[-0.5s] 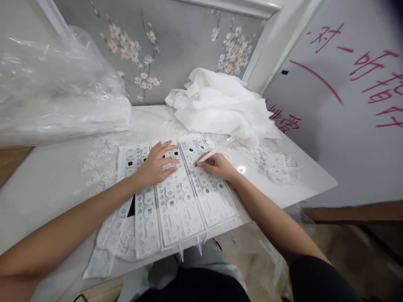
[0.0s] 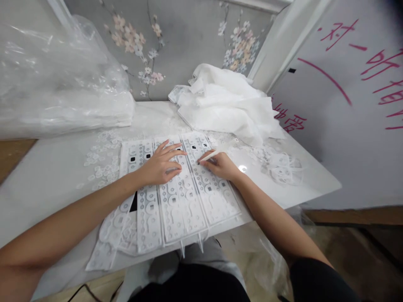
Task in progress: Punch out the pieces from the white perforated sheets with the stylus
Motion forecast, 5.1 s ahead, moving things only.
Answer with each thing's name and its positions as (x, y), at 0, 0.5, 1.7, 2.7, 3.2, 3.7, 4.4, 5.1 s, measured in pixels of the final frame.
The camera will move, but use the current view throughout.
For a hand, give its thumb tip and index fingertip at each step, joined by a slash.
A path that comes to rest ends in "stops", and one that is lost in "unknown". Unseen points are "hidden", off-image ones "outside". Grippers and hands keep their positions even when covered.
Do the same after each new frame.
white stylus: (215, 153) (216, 155) (214, 175) (232, 143) (231, 142) (232, 147) (230, 150) (224, 168)
left hand: (178, 170)/(180, 172) (178, 173)/(193, 172) (177, 175)/(196, 171) (180, 165)/(186, 163) (179, 168)/(181, 171) (183, 166)/(181, 172) (182, 166)/(181, 172) (191, 191)/(200, 172)
right hand: (202, 162)/(198, 162) (203, 162)/(198, 164) (203, 168)/(195, 166) (214, 147)/(211, 150) (212, 149)/(211, 152) (215, 155)/(212, 158) (215, 158)/(211, 159) (214, 165)/(208, 161)

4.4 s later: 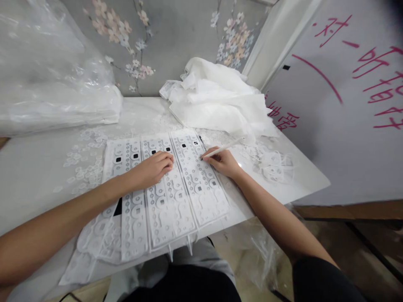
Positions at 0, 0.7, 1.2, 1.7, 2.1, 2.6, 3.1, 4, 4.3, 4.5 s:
white stylus: (222, 149) (215, 168) (223, 134) (198, 111) (187, 98) (143, 144) (127, 136) (132, 139) stops
white perforated sheet: (160, 189) (160, 189) (163, 188) (161, 182) (160, 156) (161, 160) (161, 160) (153, 162) stops
left hand: (171, 167)/(170, 172) (180, 192)/(190, 172) (147, 151)/(145, 139) unknown
right hand: (206, 157)/(202, 158) (205, 165)/(199, 160) (205, 143)/(203, 143) (186, 128)/(189, 130) (171, 110)/(171, 109) (121, 151)/(124, 152) (108, 146)/(114, 150) (112, 150)/(117, 154) stops

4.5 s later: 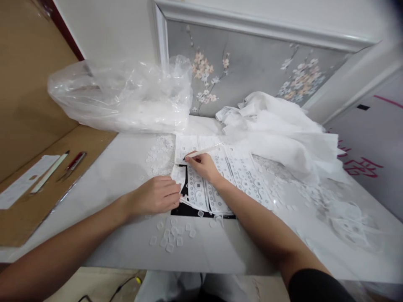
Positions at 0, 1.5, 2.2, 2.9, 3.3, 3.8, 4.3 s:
white stylus: (202, 151) (202, 153) (201, 152) (198, 154) (191, 169) (190, 171) (204, 151)
left hand: (179, 198)/(171, 204) (183, 200)/(182, 200) (180, 230)/(186, 224) (179, 181)/(182, 172) (180, 183)/(182, 172) stops
right hand: (186, 157)/(186, 161) (186, 158)/(185, 162) (187, 159)/(185, 162) (185, 162)/(182, 164) (184, 168)/(180, 169) (185, 167)/(179, 166) (193, 159)/(190, 161)

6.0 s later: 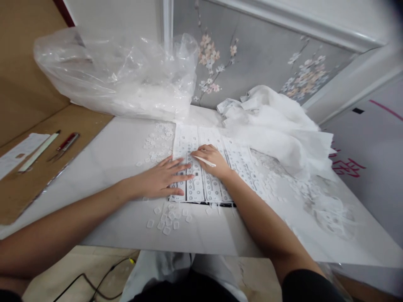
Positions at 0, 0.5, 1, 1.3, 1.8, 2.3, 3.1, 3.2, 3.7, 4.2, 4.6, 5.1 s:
white stylus: (204, 160) (202, 158) (237, 145) (234, 146) (224, 159) (226, 155) (246, 142) (249, 146) (240, 145) (234, 151) stops
right hand: (197, 156)/(191, 155) (200, 153)/(194, 151) (217, 150)/(214, 152) (214, 153)/(211, 153) (212, 157)/(208, 156) (217, 153)/(211, 152) (227, 151)/(226, 157) (228, 152)/(227, 158) (223, 148)/(217, 152) (219, 157)/(214, 157) stops

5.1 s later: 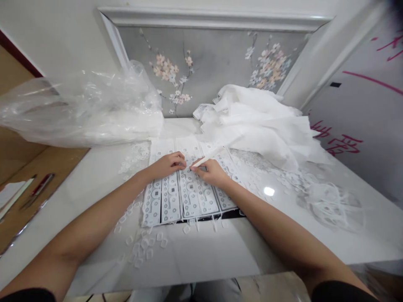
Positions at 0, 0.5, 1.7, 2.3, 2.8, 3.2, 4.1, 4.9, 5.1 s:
white stylus: (208, 157) (208, 156) hidden (217, 151) (216, 153) (210, 169) (234, 148) stops
left hand: (185, 167)/(187, 168) (186, 167)/(187, 169) (172, 148)/(157, 129) (171, 166)/(178, 170) (171, 168)/(182, 170) (180, 174)/(197, 171) (182, 180)/(201, 182) stops

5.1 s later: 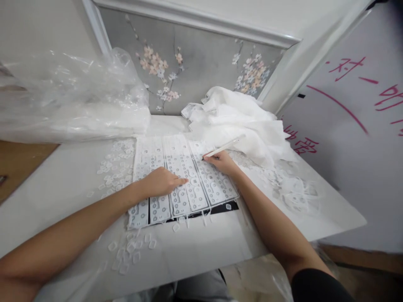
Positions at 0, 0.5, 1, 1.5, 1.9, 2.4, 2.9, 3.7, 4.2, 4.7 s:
white stylus: (223, 147) (223, 148) (215, 159) (212, 159) (231, 144) (230, 146) (230, 147) (228, 146) (227, 147) hidden
right hand: (206, 158)/(203, 159) (205, 159)/(202, 159) (204, 160)/(200, 160) (204, 157)/(201, 157) (216, 152)/(213, 155) (216, 155)/(213, 155) (215, 157)/(213, 156) (214, 154)/(211, 156) (214, 153)/(213, 156) unknown

